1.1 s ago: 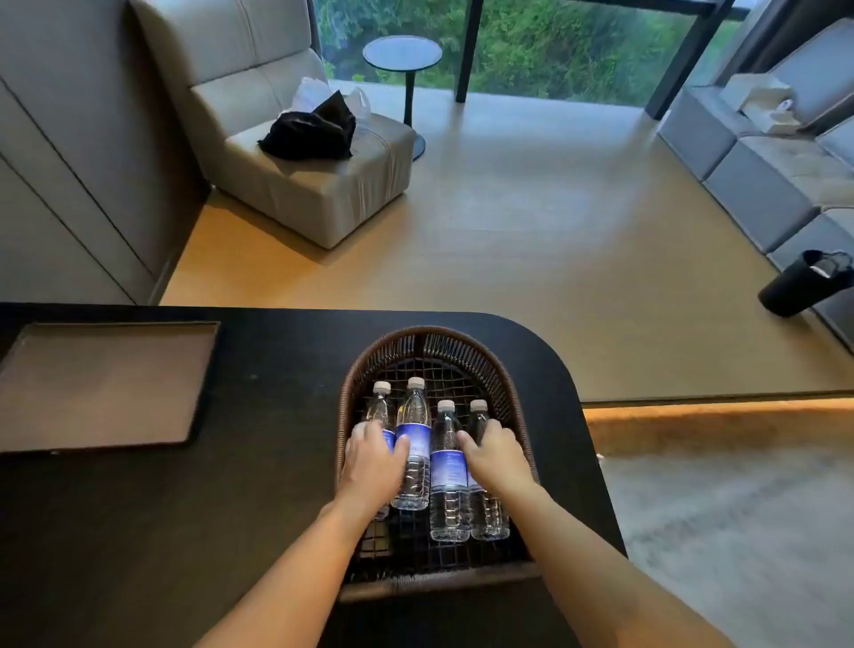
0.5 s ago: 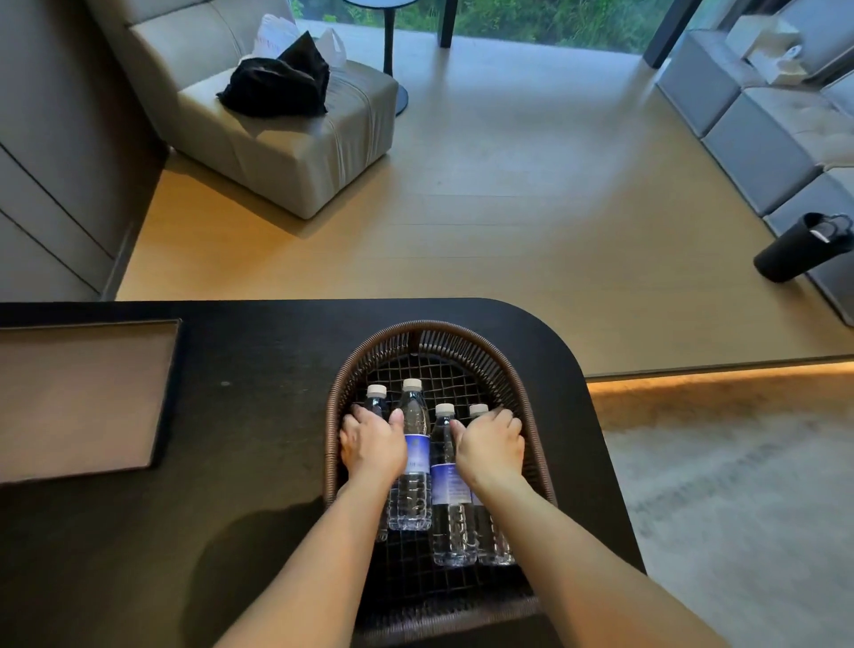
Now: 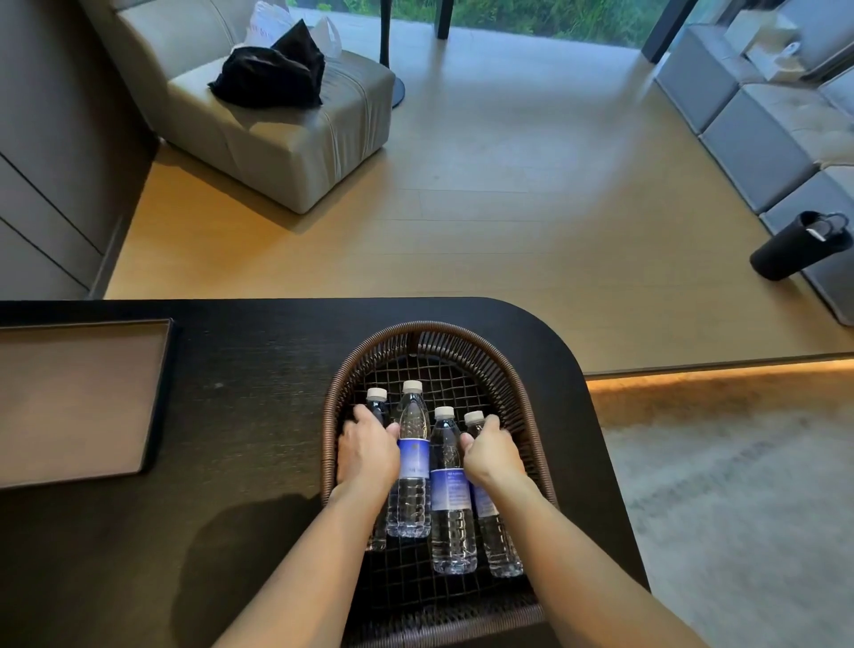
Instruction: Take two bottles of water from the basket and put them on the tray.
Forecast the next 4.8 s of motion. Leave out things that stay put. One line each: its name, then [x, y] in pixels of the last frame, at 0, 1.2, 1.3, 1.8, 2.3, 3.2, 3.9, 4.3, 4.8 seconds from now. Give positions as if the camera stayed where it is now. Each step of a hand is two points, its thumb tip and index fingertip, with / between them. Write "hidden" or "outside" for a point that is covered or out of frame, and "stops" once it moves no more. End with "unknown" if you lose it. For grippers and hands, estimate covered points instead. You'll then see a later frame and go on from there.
water bottle with blue label: [375, 464] [384, 562] [384, 606] outside outside outside outside outside outside
water bottle with blue label: [490, 494] [523, 560] [531, 577] outside [44, 559] outside outside outside outside
left hand: [392, 425]/[362, 416] [416, 580]/[367, 510] [420, 629]/[369, 552] outside outside outside outside outside outside
right hand: [466, 434]/[485, 427] [500, 571]/[529, 514] [511, 601]/[543, 530] outside outside outside outside outside [6, 414]/[71, 382]

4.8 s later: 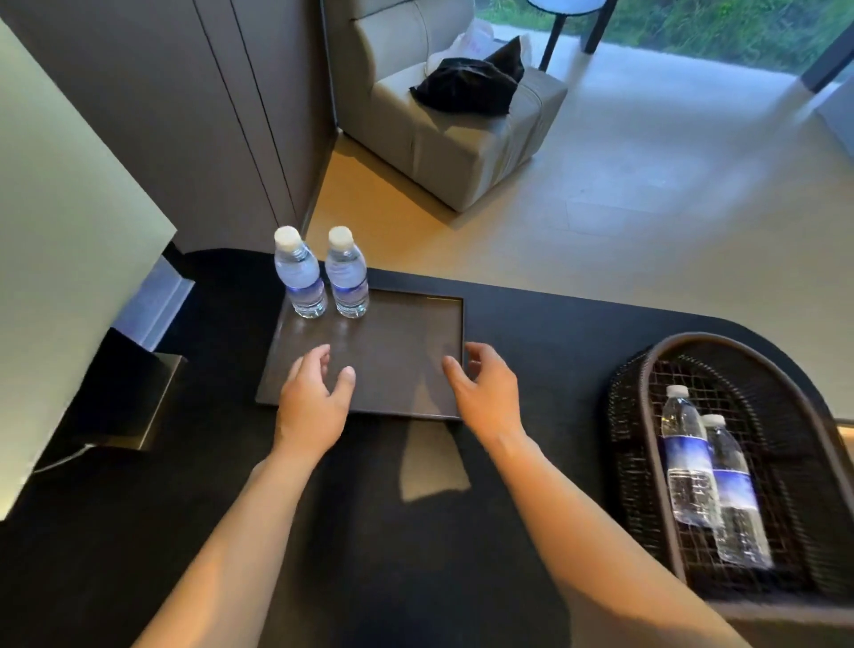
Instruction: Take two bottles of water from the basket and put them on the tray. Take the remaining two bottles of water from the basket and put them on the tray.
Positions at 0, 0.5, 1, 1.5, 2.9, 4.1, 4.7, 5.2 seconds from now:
water bottle with blue label: [687, 456] [687, 456] [687, 456] [677, 456] [777, 525] [326, 463] [279, 331] [286, 319]
water bottle with blue label: [733, 490] [733, 490] [733, 490] [722, 491] outside [459, 445] [342, 328] [337, 317]
left hand: [347, 370]/[328, 348] [613, 496]/[596, 473] [754, 490]/[715, 464] [708, 427]/[663, 416] [842, 542]/[796, 483] [360, 472]/[308, 421] [298, 336]/[264, 306] [305, 327]/[271, 298]
right hand: [448, 356]/[468, 339] [720, 477]/[709, 463] [801, 499]/[794, 499] [726, 445]/[733, 458] outside [438, 452]/[472, 400] [325, 334]/[352, 300] [320, 322]/[348, 291]

